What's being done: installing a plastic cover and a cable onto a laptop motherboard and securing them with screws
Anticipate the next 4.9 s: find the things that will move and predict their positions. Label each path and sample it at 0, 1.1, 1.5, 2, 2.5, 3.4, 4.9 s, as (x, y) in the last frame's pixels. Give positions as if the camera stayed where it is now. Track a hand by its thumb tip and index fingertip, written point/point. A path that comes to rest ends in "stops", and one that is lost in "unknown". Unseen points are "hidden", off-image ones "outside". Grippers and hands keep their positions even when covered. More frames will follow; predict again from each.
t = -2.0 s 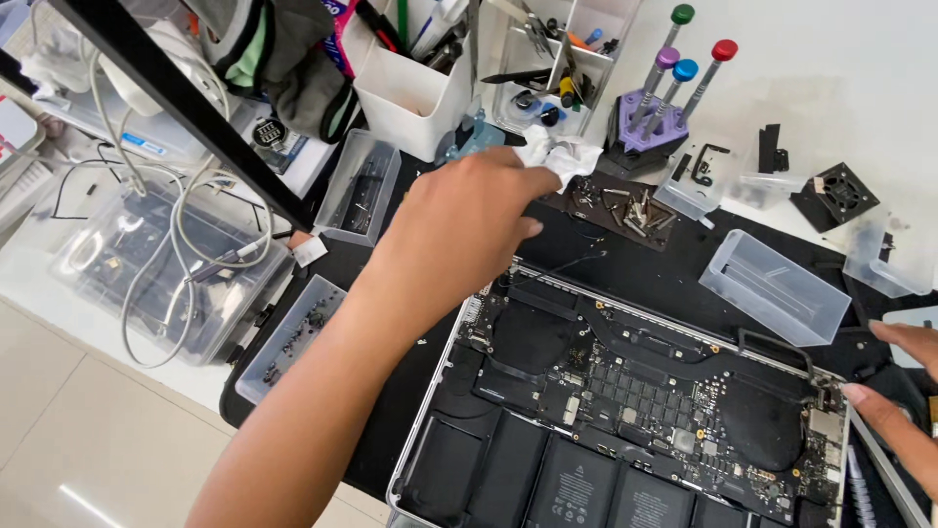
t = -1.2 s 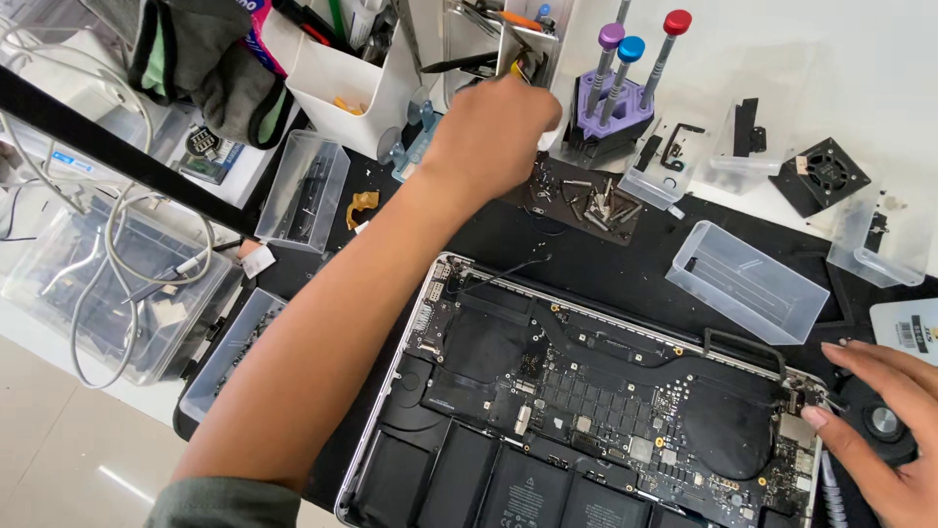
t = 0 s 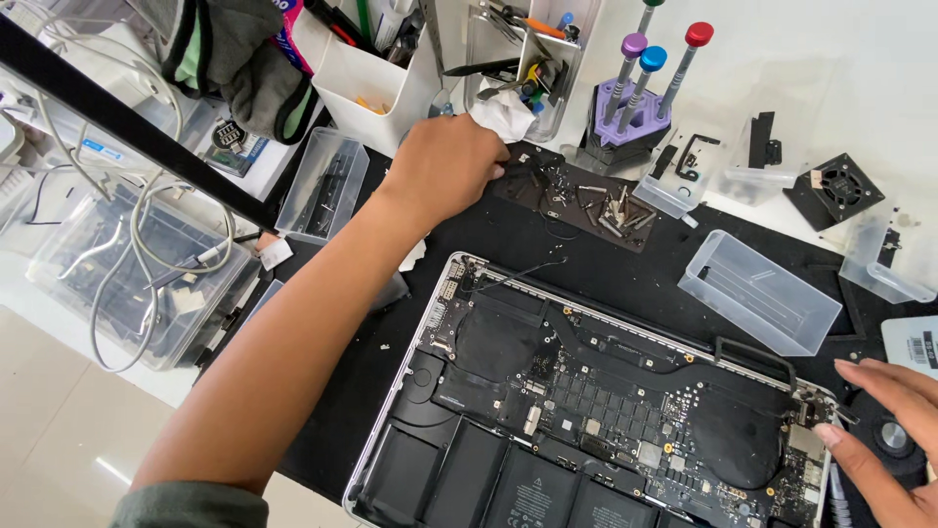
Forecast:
small black plastic cover: (519, 160) (551, 166) (671, 368) (629, 345) (618, 349) (637, 345) (652, 360)
left hand: (491, 169)/(488, 167) (520, 169)/(525, 155) (647, 362)/(656, 352) (602, 345)/(618, 321) (581, 349)/(577, 348) (600, 405)/(604, 355) (611, 416)/(637, 349)
right hand: (831, 429)/(838, 364) (834, 422)/(843, 374) (678, 412)/(698, 369) (661, 373)/(659, 360) (644, 368)/(637, 354) (660, 362)/(653, 347) (861, 394)/(868, 358)

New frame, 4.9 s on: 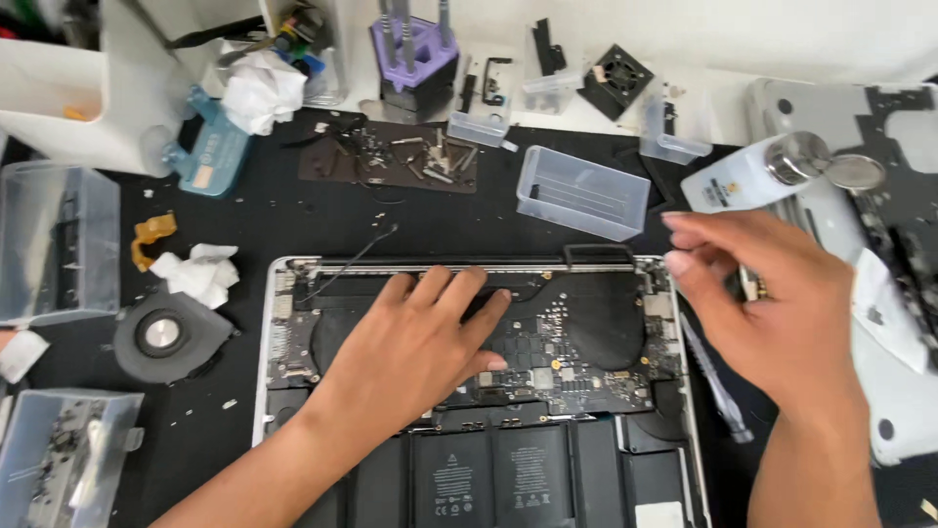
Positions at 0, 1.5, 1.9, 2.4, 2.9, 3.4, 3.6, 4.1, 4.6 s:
silver precision screwdriver: (714, 381) (580, 179) (232, 138) (219, 138) (277, 136) (601, 265) (603, 274) (614, 335) (591, 356)
left hand: (497, 364)/(496, 290) (503, 361)/(481, 304) (503, 365)/(488, 305) (502, 364)/(485, 308) (446, 353)/(415, 317) (455, 329)/(433, 283) (457, 325)/(449, 302) (460, 318)/(447, 314) (457, 312)/(445, 317)
right hand: (675, 255)/(670, 222) (596, 146)/(583, 146) (321, 139)/(319, 122) (309, 137)/(305, 123) (404, 123)/(401, 106) (638, 252)/(636, 220) (626, 263)/(625, 232) (618, 319)/(627, 284) (584, 347)/(591, 313)

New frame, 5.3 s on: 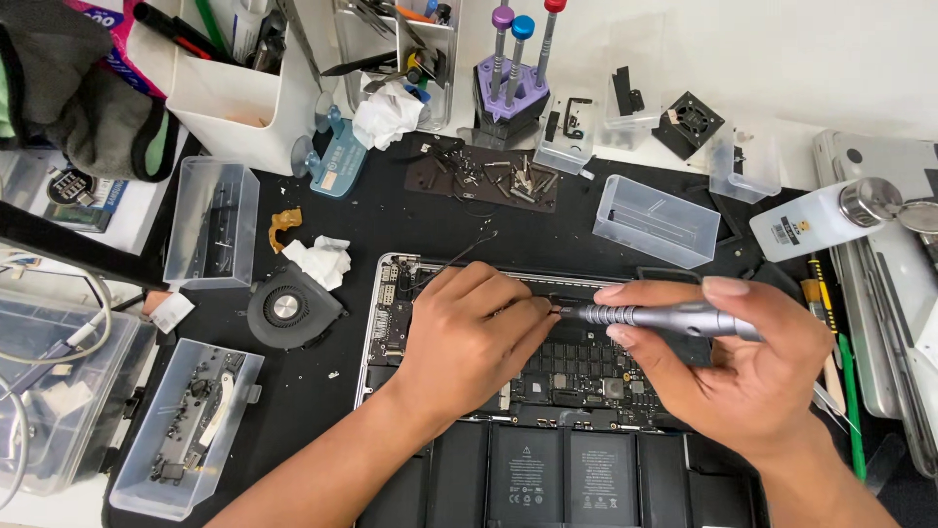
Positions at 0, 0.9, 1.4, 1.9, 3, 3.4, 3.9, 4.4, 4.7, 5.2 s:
silver precision screwdriver: (667, 318) (712, 295) (695, 296) (686, 294) (647, 274) (641, 270) (646, 270) (642, 272) (641, 273) (636, 277)
left hand: (555, 306)/(539, 317) (585, 361)/(578, 300) (587, 363)/(575, 301) (588, 361)/(571, 300) stops
right hand: (626, 334)/(705, 289) (679, 309)/(756, 259) (658, 309)/(724, 262) (652, 306)/(715, 256) (620, 301)/(649, 238) (613, 295)/(641, 232) (618, 292)/(650, 238) (612, 299)/(641, 237) (611, 299)/(643, 239) (613, 306)/(636, 243)

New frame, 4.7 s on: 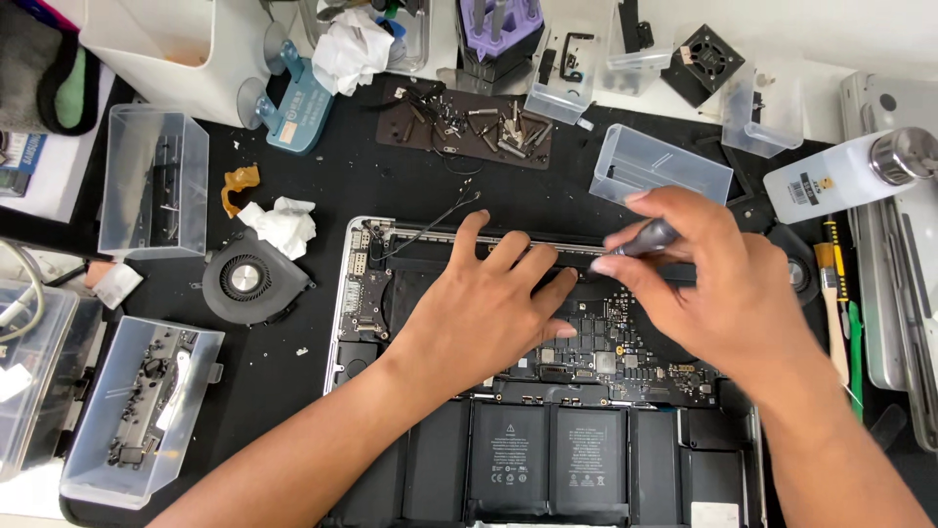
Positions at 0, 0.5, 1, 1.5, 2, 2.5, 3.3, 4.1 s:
small black plastic cover: (583, 274) (585, 273) (586, 273) (587, 276) (590, 274) (554, 291) stops
silver precision screwdriver: (640, 242) (634, 246) (625, 247) (639, 255) (563, 79) (426, 65) (444, 79) (523, 142)
left hand: (571, 333)/(561, 270) (571, 334)/(564, 269) (570, 335)/(564, 269) (572, 337)/(565, 271) (578, 344)/(577, 274) (277, 108)/(301, 151) (368, 161)/(346, 116) (437, 192)/(397, 191)
right hand: (605, 271)/(645, 203) (607, 279)/(636, 207) (608, 277)/(628, 205) (613, 272)/(634, 215) (530, 103)/(590, 17) (412, 81)/(428, 24) (433, 93)/(460, 30) (498, 154)/(571, 106)

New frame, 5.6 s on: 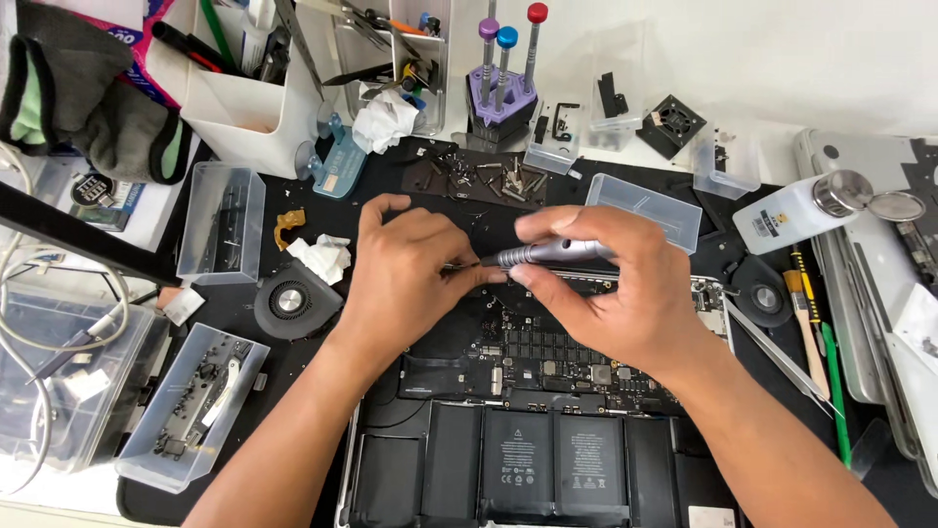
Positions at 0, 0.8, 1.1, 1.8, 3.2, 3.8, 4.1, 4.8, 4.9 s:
small black plastic cover: (550, 291) (550, 291) (569, 295) (568, 293) (550, 286) (555, 281) (555, 283) (546, 284) (546, 285)
silver precision screwdriver: (542, 254) (668, 255) (680, 252) (657, 256) (601, 256) (613, 246) (613, 244) (595, 251) (593, 252)
left hand: (504, 270)/(461, 268) (551, 335)/(532, 315) (602, 435)/(561, 324) (615, 424)/(564, 315) (614, 414)/(578, 320) stops
right hand: (523, 266)/(569, 228) (644, 267)/(704, 219) (654, 264)/(717, 216) (634, 268)/(687, 220) (585, 271)/(622, 220) (596, 261)/(640, 211) (596, 257)/(641, 206) (582, 263)/(617, 214) (581, 265)/(615, 215)

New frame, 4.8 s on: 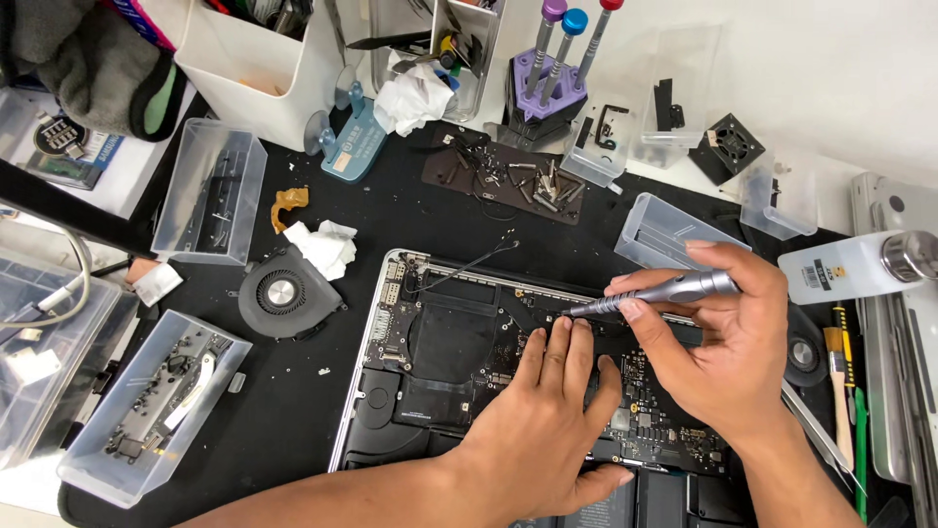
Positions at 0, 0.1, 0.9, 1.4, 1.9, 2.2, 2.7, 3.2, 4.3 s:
silver precision screwdriver: (652, 295) (650, 296) (640, 295) (631, 306) (630, 304) (628, 298) (635, 302) (620, 294) (642, 287)
right hand: (631, 304)/(690, 258) (630, 306)/(688, 259) (620, 309)/(668, 257) (613, 315)/(665, 287) (602, 314)/(666, 282) (599, 313)/(661, 272) (602, 312)/(675, 284) (592, 318)/(648, 274) (618, 285)/(683, 256)

